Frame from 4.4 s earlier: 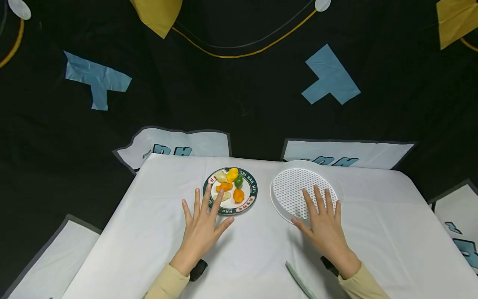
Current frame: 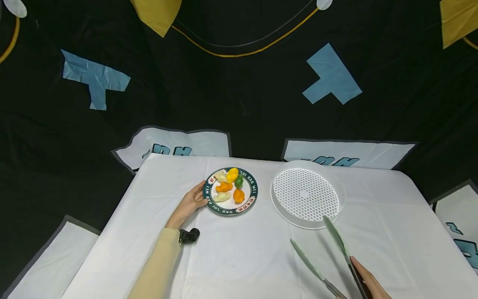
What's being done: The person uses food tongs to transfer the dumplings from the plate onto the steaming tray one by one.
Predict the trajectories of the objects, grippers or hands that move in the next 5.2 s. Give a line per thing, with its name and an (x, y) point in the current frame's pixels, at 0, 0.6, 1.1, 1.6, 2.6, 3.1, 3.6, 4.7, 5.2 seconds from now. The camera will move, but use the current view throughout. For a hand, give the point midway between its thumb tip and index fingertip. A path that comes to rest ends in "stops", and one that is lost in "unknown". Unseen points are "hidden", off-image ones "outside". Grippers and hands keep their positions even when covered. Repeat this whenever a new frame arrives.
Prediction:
metal tongs with pale green tips: hidden (291, 235) (271, 222) (264, 216) (258, 208) (257, 206) (259, 202) (292, 188) (316, 185)
orange dumpling: (238, 196) (238, 196) (238, 196) (238, 196) (238, 196) (239, 194) (238, 189) (270, 178) (294, 172)

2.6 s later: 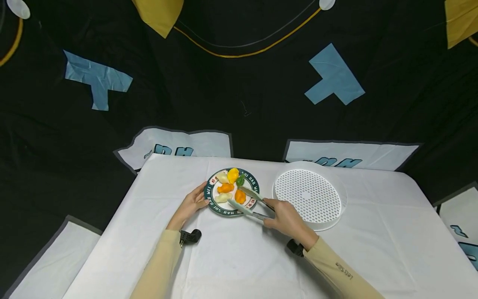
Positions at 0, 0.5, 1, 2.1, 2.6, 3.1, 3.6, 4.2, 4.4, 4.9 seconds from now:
metal tongs with pale green tips: (259, 209) (259, 208) (261, 203) (294, 189) (318, 186) (327, 185) (324, 186) (314, 185) (306, 186) (280, 194)
orange dumpling: (240, 196) (241, 195) (239, 190) (272, 179) (296, 173) (305, 172) (303, 174) stops
right hand: (259, 208) (258, 206) (261, 204) (295, 194) (318, 190) (325, 188) (324, 189) (315, 188) (308, 189) (282, 196)

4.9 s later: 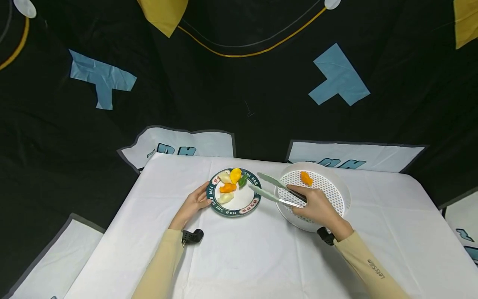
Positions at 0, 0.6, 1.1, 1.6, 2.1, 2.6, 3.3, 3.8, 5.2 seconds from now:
metal tongs with pale green tips: (282, 194) (253, 207) (250, 208) (249, 207) (251, 206) (262, 202) (290, 194) (316, 192) (343, 194)
white dumpling: (226, 198) (226, 198) (226, 198) (226, 198) (226, 198) (236, 191) (263, 180) (290, 176) (321, 182)
right hand: (284, 197) (254, 208) (250, 208) (248, 208) (250, 208) (262, 205) (290, 197) (316, 196) (345, 201)

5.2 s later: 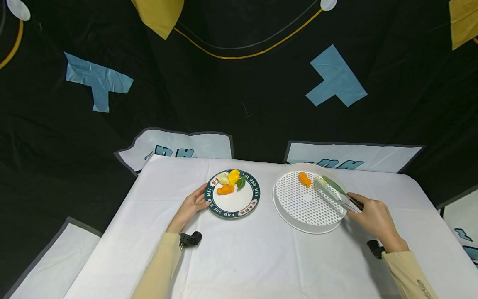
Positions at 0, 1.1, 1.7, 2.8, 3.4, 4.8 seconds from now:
metal tongs with pale green tips: (341, 195) (311, 196) (274, 197) (249, 199) (243, 199) (257, 198)
right hand: (344, 202) (314, 200) (277, 201) (249, 202) (245, 200) (256, 201)

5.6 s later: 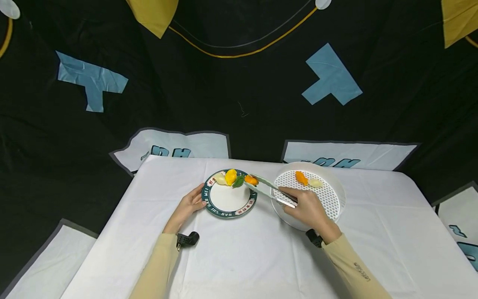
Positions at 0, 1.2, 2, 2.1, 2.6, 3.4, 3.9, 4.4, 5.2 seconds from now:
metal tongs with pale green tips: (276, 194) (309, 192) (308, 192) (308, 192) (297, 193) (267, 194) (260, 192) stops
orange dumpling: (251, 180) (289, 177) (288, 181) stops
right hand: (277, 196) (310, 196) (310, 197) (309, 196) (296, 196) (269, 195) (262, 193) stops

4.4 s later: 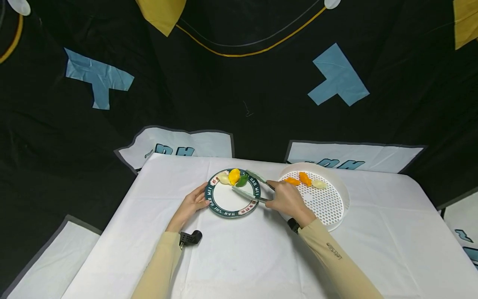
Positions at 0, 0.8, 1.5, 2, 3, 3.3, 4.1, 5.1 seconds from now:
metal tongs with pale green tips: (261, 190) (260, 191) (282, 190) (300, 193) (335, 205) (338, 207) (327, 204) (278, 195)
green dumpling: (242, 181) (243, 181) (258, 176) (277, 177) (313, 189) (314, 192) (314, 196) hidden
right hand: (261, 191) (263, 191) (282, 192) (300, 196) (335, 210) (338, 211) (327, 208) (279, 197)

